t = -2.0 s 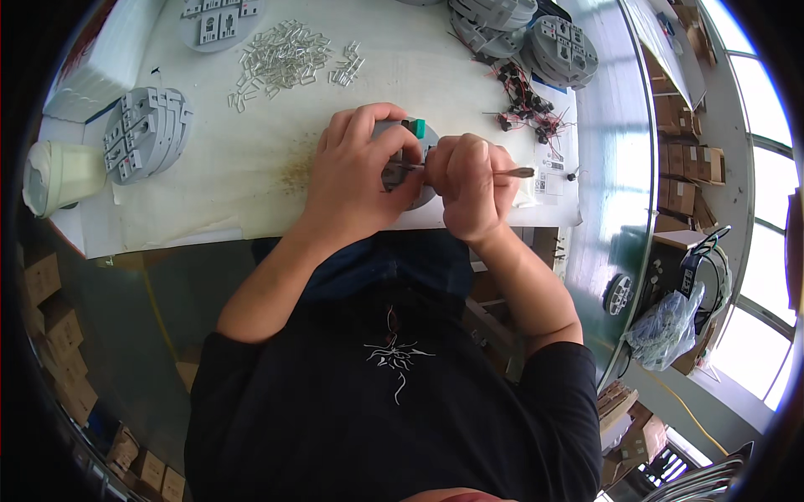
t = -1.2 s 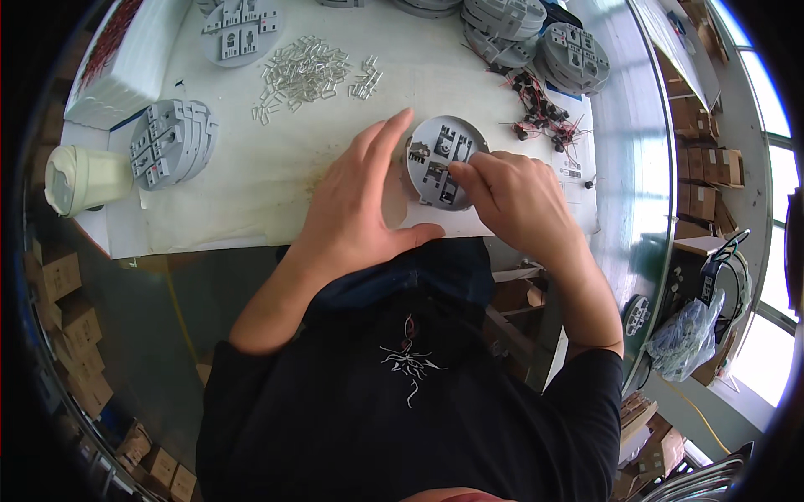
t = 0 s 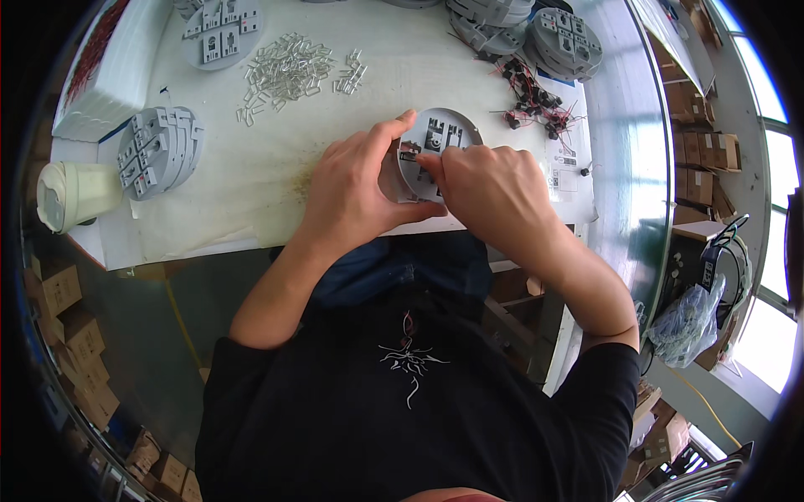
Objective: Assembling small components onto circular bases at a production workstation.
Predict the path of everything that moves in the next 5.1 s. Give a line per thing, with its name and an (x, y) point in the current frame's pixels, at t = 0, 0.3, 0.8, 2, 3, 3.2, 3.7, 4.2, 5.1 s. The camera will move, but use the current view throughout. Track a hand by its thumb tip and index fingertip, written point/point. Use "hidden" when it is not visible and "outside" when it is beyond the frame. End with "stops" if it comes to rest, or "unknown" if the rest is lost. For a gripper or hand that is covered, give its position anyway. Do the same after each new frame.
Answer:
flat metal screwdriver tool: hidden hidden hidden (660, 169) (504, 164) (602, 167) (552, 184) (547, 175) (456, 176)
small green block: hidden hidden hidden hidden hidden (408, 151) (459, 159) (429, 167) (427, 145)
round gray plastic base: (440, 153) (442, 155) (442, 155) (644, 127) (647, 230) stops
round gray plastic base: hidden hidden hidden hidden (429, 165) (427, 160) (453, 161) (436, 155) (444, 153)
small black buzzer with wires: (584, 171) (584, 171) (584, 171) (584, 171) (584, 171) (584, 173) (511, 171) (475, 170) hidden
left hand: (440, 210)/(414, 117) (443, 211)/(414, 116) (444, 216)/(412, 118) (387, 163)/(400, 145) (419, 194)/(415, 119) (418, 200)/(424, 127) (478, 193)/(480, 141) (459, 177)/(455, 173) (444, 164)/(444, 135)
right hand: (427, 168)/(468, 188) (428, 170)/(469, 192) (431, 168)/(473, 189) (664, 142)/(664, 137) (506, 160)/(506, 144) (585, 172)/(591, 160) (520, 168)/(497, 155) (472, 182)/(468, 154) (473, 191)/(461, 173)

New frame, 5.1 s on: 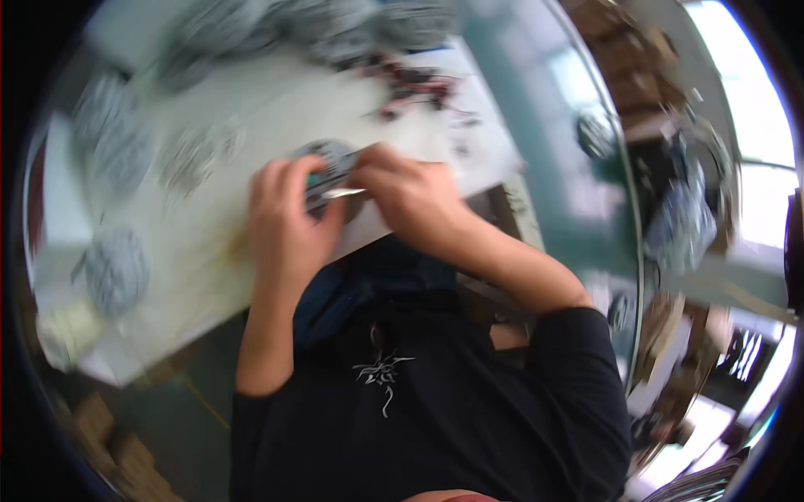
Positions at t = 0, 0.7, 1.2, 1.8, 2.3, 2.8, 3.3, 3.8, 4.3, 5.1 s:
flat metal screwdriver tool: (352, 192) hidden hidden hidden (638, 391) (630, 332) hidden hidden hidden (384, 116)
small green block: (310, 179) (250, 136) (239, 122) (212, 111) (217, 112) (223, 128) (249, 158) (295, 169) (309, 163) hidden
round gray plastic base: (327, 178) (273, 163) (251, 146) (221, 133) (227, 137) (236, 153) (272, 184) (323, 193) (325, 186) (321, 191)
round gray plastic base: hidden (605, 422) (605, 422) (592, 426) (571, 343) (571, 343) (571, 343) (566, 196) (440, 116) (440, 116)
left hand: (335, 186)/(320, 163) (292, 139)/(258, 117) (272, 125)/(246, 104) (241, 107)/(220, 90) (241, 111)/(225, 94) (249, 132)/(229, 109) (273, 176)/(251, 143) (347, 221)/(300, 148) (358, 217)/(307, 145) (356, 220)/(308, 151)
right hand: (375, 197)/(355, 186) (498, 111)/(495, 107) (636, 382)/(633, 391) (592, 415)/(587, 427) (644, 376)/(638, 374) (626, 313)/(615, 308) (557, 241)/(591, 209) (553, 217)/(572, 161) (468, 100)/(485, 70) (352, 84)/(345, 137)

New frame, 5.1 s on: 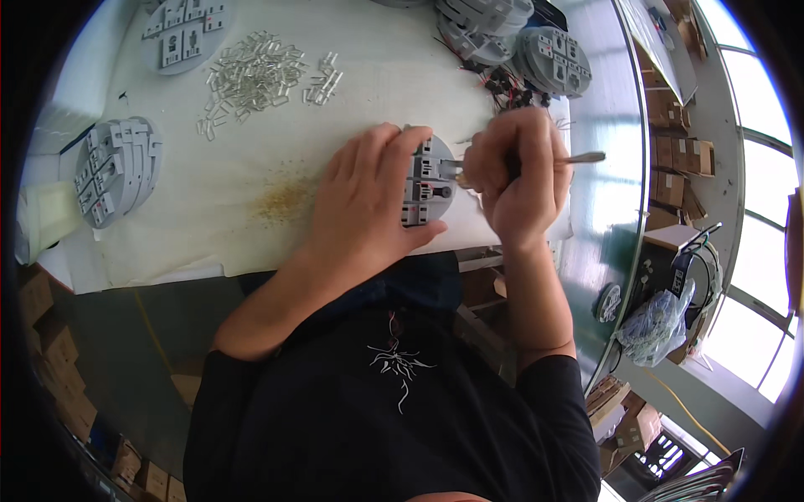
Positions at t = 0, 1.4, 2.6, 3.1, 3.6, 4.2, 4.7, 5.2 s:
flat metal screwdriver tool: (540, 164) (453, 34) (441, 97) (429, 96) (494, 109) (404, 143) (396, 165) (389, 184)
small green block: hidden (355, 146) (344, 153) (396, 128) (391, 131) hidden hidden hidden
round gray plastic base: (418, 182) (383, 162) (389, 169) (394, 168) (395, 167) (395, 173) (401, 175) (402, 174)
small black buzzer with wires: (445, 192) (412, 171) (423, 182) (418, 179) (412, 181) hidden hidden hidden
left hand: (425, 222)/(431, 137) (381, 213)/(364, 133) (377, 187)/(358, 123) (391, 139)/(397, 114) (386, 208)/(415, 131) (394, 233)/(363, 123) (403, 235)/(370, 126) (407, 234)/(369, 131)
right hand: (530, 116)/(489, 155) (411, 64)/(410, 62) (411, 111)/(421, 124) (419, 101)/(412, 116) (500, 94)/(464, 87) (424, 145)/(440, 168) (411, 183)/(448, 201) (409, 188)/(444, 208)

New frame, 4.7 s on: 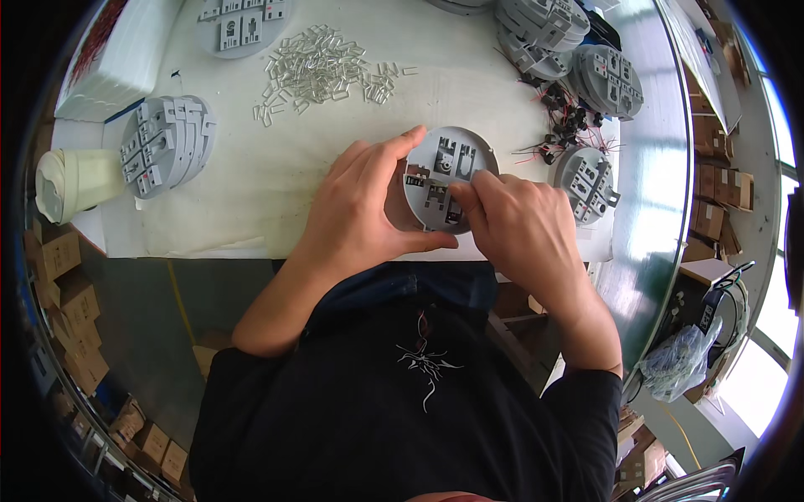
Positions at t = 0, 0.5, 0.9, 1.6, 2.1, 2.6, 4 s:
flat metal screwdriver tool: (446, 170) (437, 187) (441, 190) (438, 193) (436, 192) (430, 189) (711, 193)
round gray plastic base: (450, 179) (451, 178) (452, 179) (450, 180) (449, 180) (452, 181) (684, 176)
left hand: (447, 239)/(423, 129) (451, 238)/(422, 134) (449, 240)/(420, 136) (450, 239)/(417, 140) (447, 240)/(418, 140) (454, 240)/(422, 141) (349, 164)/(351, 149)
right hand: (459, 189)/(494, 210) (457, 194)/(489, 216) (456, 200)/(489, 217) (452, 202)/(487, 217) (451, 196)/(487, 213) (443, 199)/(488, 218) (689, 181)/(690, 178)

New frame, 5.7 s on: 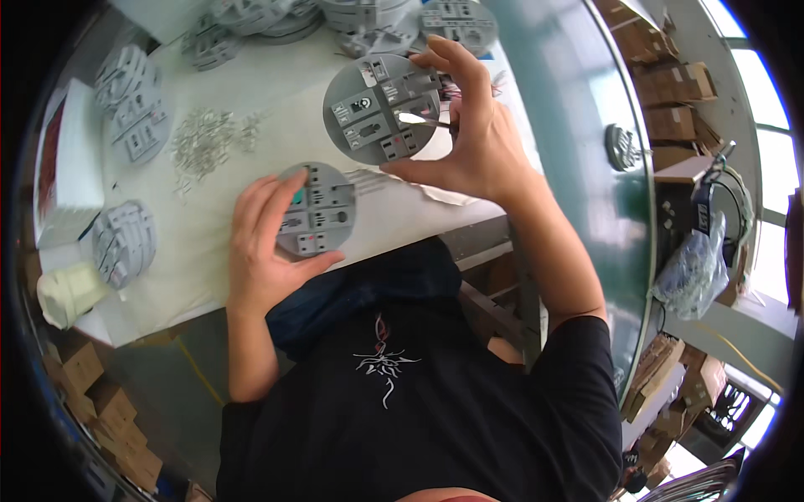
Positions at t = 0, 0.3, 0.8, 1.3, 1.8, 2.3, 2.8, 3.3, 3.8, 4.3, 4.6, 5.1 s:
flat metal screwdriver tool: (433, 123) (409, 77) (333, 103) (398, 81) (437, 117) (520, 108) (405, 170) (435, 251) (422, 238) (407, 217) (340, 221) (354, 214)
small green block: (297, 197) hidden hidden hidden hidden (266, 94) (290, 201) (320, 241) (331, 242) (292, 236) (285, 220) (276, 195)
round gray plastic base: (381, 109) (317, 103) (317, 101) (324, 117) (328, 113) (315, 130) stops
small black buzzer with wires: hidden hidden hidden hidden hidden (470, 86) (335, 173) (363, 235) (374, 237) (357, 215) (346, 220) (331, 228)
left hand: (328, 255)/(294, 180) (340, 256)/(306, 182) (344, 258)/(311, 186) (342, 262)/(304, 188) (343, 141)/(299, 74) (289, 126)/(286, 78) (309, 200)/(299, 181) (348, 259)/(349, 247) (357, 262)/(351, 247) (317, 237)/(310, 236) (306, 229)/(294, 226) (312, 216)/(278, 180)
right hand: (409, 160)/(467, 40) (375, 112)/(391, 21) (328, 131)/(364, 89) (391, 113)/(385, 77) (430, 133)/(421, 108) (459, 96)/(455, 81) (345, 172)/(337, 152) (368, 241)/(358, 231) (371, 246)/(366, 223) (374, 219)/(363, 203) (358, 224)/(345, 211) (352, 224)/(341, 215)

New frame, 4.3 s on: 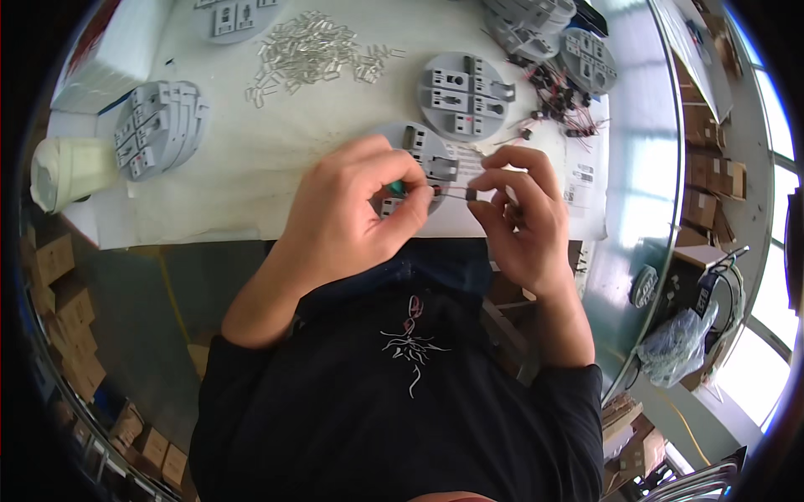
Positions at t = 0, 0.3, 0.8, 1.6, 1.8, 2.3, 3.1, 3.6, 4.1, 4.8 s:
flat metal screwdriver tool: (515, 216) (441, 192) (454, 192) (471, 191) (467, 210) (514, 194) (391, 27) (478, 114) (455, 132) (498, 130)
small green block: (396, 188) (392, 169) (386, 139) (386, 134) (391, 131) (387, 135) (349, 164) (403, 160) (404, 163) (438, 151)
round gray plastic base: (410, 167) (413, 170) (407, 173) (410, 168) (412, 169) (404, 170) (423, 175) (426, 177) (423, 179) (432, 185)
small black buzzer with wires: (471, 195) (455, 195) (429, 195) (436, 191) (437, 190) (428, 189) (455, 191) stops
left hand: (424, 200)/(417, 196) (402, 187)/(394, 178) (412, 175)/(402, 125) (413, 178)/(400, 118) (416, 178)/(402, 117) (411, 201)/(406, 119) (355, 177)/(349, 145) (397, 170)/(404, 144) (398, 170)/(403, 143) (432, 166)/(447, 129)
right hand: (478, 205)/(480, 186) (455, 202)/(452, 185) (447, 200)/(441, 186) (445, 205)/(447, 182) (457, 194)/(458, 191) (515, 160)/(471, 201) (413, 54)/(416, 45) (444, 131)/(457, 144) (444, 142)/(466, 148) (477, 134)/(471, 150)

